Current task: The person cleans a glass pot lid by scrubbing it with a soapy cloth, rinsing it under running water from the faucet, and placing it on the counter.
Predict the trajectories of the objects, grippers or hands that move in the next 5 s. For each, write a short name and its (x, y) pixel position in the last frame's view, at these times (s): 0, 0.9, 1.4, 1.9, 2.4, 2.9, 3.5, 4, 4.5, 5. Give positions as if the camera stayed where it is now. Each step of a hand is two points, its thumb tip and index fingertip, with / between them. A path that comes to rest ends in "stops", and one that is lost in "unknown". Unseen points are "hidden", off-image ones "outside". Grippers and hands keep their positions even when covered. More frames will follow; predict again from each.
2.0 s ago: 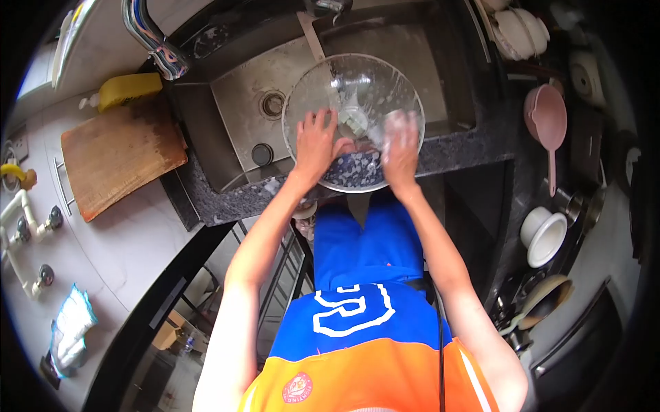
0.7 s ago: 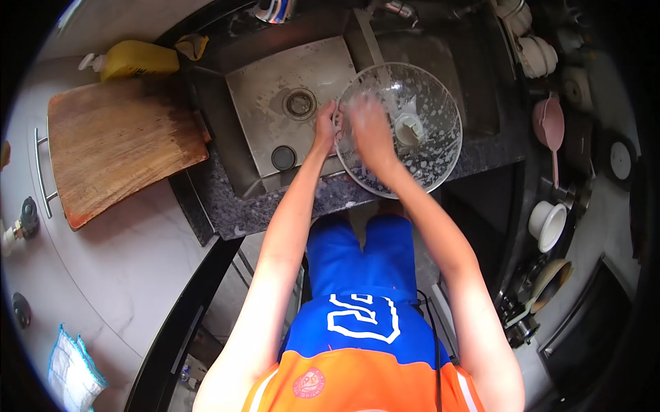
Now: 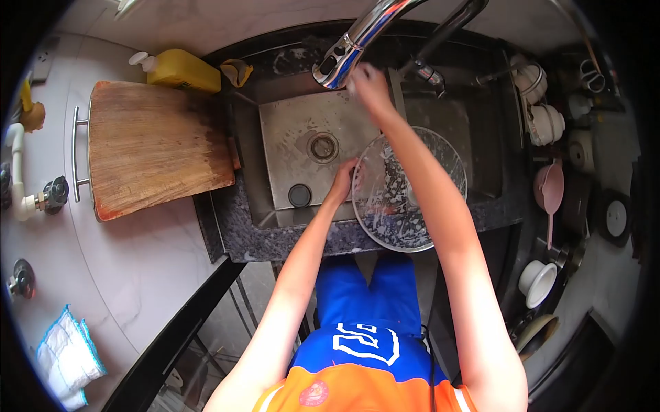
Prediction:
glass pot lid: (409, 190) (409, 186) (409, 186) (409, 186) (409, 186) (409, 186) (409, 186) (409, 186) (409, 185) (395, 178)
white soapy cloth: (359, 80) (340, 42) stops
left hand: (353, 157)/(363, 168) (318, 96)/(329, 91) (278, 97)/(293, 89) (301, 94)/(315, 93) (268, 109)/(283, 83) (228, 146)/(257, 103) (245, 148)/(274, 116) (242, 153)/(277, 152) (358, 156)/(361, 164) (337, 154)/(348, 169)
right hand: (350, 68)/(347, 72) (369, 83)/(360, 87) (288, 94)/(292, 92) (307, 84)/(296, 102) (305, 106)/(294, 114) (291, 114)/(296, 132) (304, 100)/(309, 118) (302, 102)/(295, 118) (403, 117)/(398, 113) (451, 145)/(443, 148)

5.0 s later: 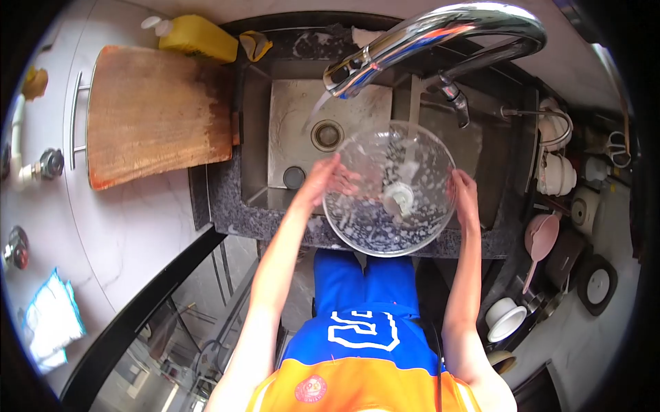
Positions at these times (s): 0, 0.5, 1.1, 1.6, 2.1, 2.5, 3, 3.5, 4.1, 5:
glass pot lid: (389, 188) (317, 125) (255, 113) (276, 116) (342, 120) (325, 111) (298, 144) (342, 117) (346, 96) (234, 126)
left hand: (336, 153)/(344, 169) (249, 130)/(274, 133) (193, 140)/(223, 137) (206, 146)/(229, 147) (268, 118)/(285, 128) (251, 113)/(275, 122) (314, 190)/(299, 177) (307, 182)/(298, 155) (277, 108)/(289, 101) (164, 135)/(172, 126)
right hand: (454, 170)/(446, 170) (385, 99)/(382, 104) (319, 80)/(329, 73) (338, 83)/(348, 80) (419, 99)/(415, 110) (408, 101)/(403, 104) (362, 86)/(338, 96) (396, 147)/(394, 107) (402, 144)/(409, 103) (306, 105)/(291, 99)

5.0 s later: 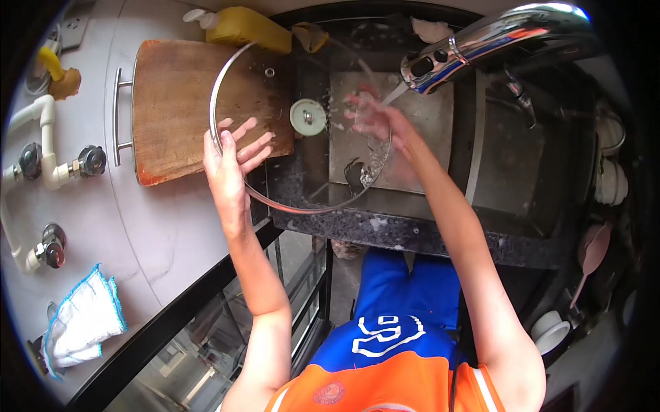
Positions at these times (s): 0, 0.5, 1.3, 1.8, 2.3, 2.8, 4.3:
glass pot lid: (302, 119) (368, 143) (381, 112) (370, 136) (422, 128) (364, 102) (403, 102)
left hand: (221, 128)/(230, 119) (290, 130)/(296, 129) (301, 131)/(313, 127) (292, 135)/(304, 134) (352, 135)/(366, 133) (285, 123)/(297, 116) (327, 118)/(348, 122)
right hand: (373, 99)/(356, 93) (432, 130)/(419, 118) (459, 93)/(447, 84) (437, 112)/(427, 107) (479, 102)/(474, 95) (446, 80)/(438, 75) (478, 110)/(458, 97)

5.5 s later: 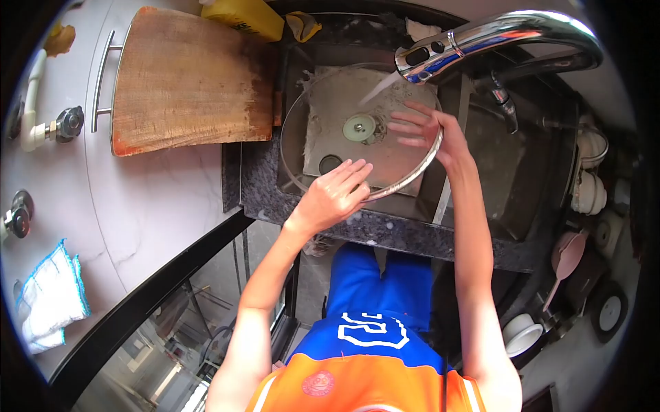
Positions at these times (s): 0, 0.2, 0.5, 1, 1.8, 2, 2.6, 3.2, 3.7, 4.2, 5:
glass pot lid: (361, 133) (382, 118) (404, 104) (335, 87) (401, 116) (377, 98) (295, 112) (280, 192) (353, 220) (521, 302) hidden
left hand: (366, 198)/(364, 183) (353, 175)/(346, 135) (339, 109)/(336, 100) (265, 95)/(267, 77) (342, 152)/(337, 118) (302, 115)/(308, 105) (224, 153)/(223, 126) (190, 273)/(185, 254) (273, 253)/(252, 237) (470, 297)/(478, 176) unknown
right hand: (427, 119)/(403, 104) (443, 140)/(427, 110) (459, 147)/(452, 109) (405, 112)/(396, 86) (463, 127)/(455, 107) (455, 103)/(443, 95) (507, 125)/(502, 132) (400, 264)/(406, 207) (387, 283)/(369, 281) (541, 355)/(549, 353) unknown

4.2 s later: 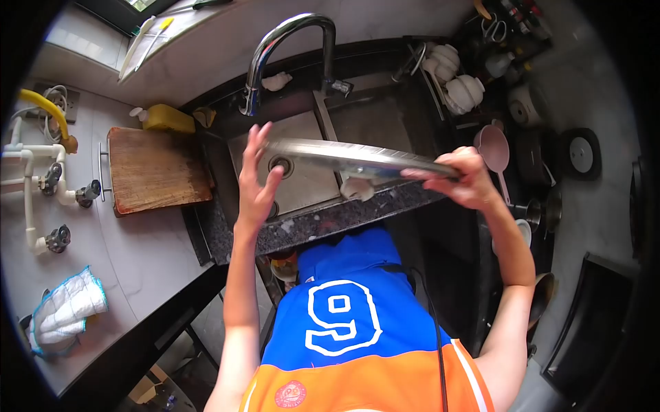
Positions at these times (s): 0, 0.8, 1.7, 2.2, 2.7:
glass pot lid: (358, 165) outside (380, 39) stops
left hand: (284, 168)/(254, 126) outside (338, 17)/(336, 19) (411, 43)/(397, 20) (609, 170)/(608, 140)
right hand: (427, 185)/(424, 175) (457, 11)/(457, 11) (410, 34)/(408, 35) (437, 30)/(440, 22) (421, 140)/(418, 130)

